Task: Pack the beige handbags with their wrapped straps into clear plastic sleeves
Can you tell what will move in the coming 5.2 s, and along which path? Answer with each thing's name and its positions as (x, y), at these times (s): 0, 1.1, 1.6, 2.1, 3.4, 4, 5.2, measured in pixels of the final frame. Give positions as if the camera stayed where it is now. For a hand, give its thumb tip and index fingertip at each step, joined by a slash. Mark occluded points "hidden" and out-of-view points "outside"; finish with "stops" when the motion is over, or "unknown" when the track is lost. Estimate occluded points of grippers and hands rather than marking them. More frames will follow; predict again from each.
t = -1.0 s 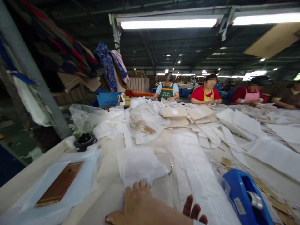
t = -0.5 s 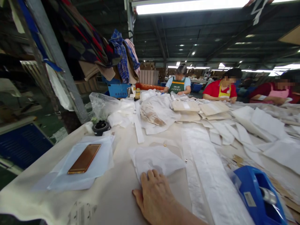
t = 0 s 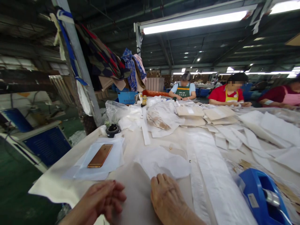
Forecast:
beige handbag with wrapped straps: (149, 187) (149, 187) (149, 187) (149, 187) (149, 187) (149, 187) (165, 165)
translucent white wrapping sheet: (162, 164) (157, 172) (166, 172) (178, 173) (160, 166) (158, 164) (158, 177)
left hand: (119, 184)/(123, 191) (148, 150)/(145, 154) unknown
right hand: (158, 190)/(152, 190) (179, 154)/(182, 148) unknown

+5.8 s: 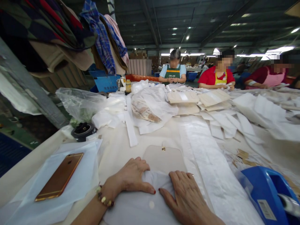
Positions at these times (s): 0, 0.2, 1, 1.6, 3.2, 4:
beige handbag with wrapped straps: (157, 186) (157, 187) (158, 189) (157, 179) outside outside
translucent white wrapping sheet: (148, 203) (147, 205) (148, 210) (162, 207) outside outside
left hand: (155, 195)/(149, 176) (154, 196)/(147, 176) (150, 198)/(154, 166) (159, 223)/(167, 183) outside/(162, 214) outside
right hand: (164, 189)/(168, 184) (163, 187)/(168, 185) (162, 189)/(170, 188) (167, 150)/(168, 147) (167, 193)/(156, 190) (165, 203)/(153, 198)

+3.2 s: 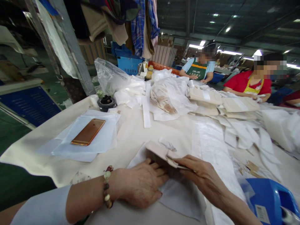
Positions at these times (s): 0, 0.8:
beige handbag with wrapped straps: (162, 187) (160, 195)
left hand: (162, 196)/(170, 181) (159, 206)/(160, 195)
right hand: (179, 167)/(169, 163) (175, 174)/(164, 168)

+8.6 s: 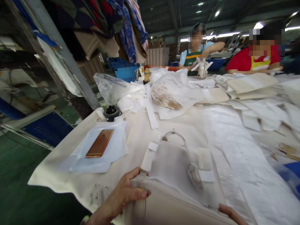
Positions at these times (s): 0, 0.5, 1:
beige handbag with wrapped straps: (169, 187) (177, 191) (173, 189)
left hand: (147, 193)/(148, 176) (152, 177)/(147, 173) (151, 171)/(147, 171)

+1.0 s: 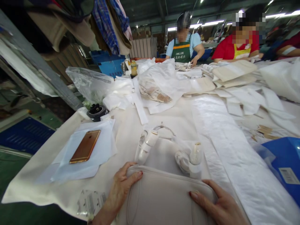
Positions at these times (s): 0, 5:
beige handbag with wrapped straps: (164, 184) (162, 152)

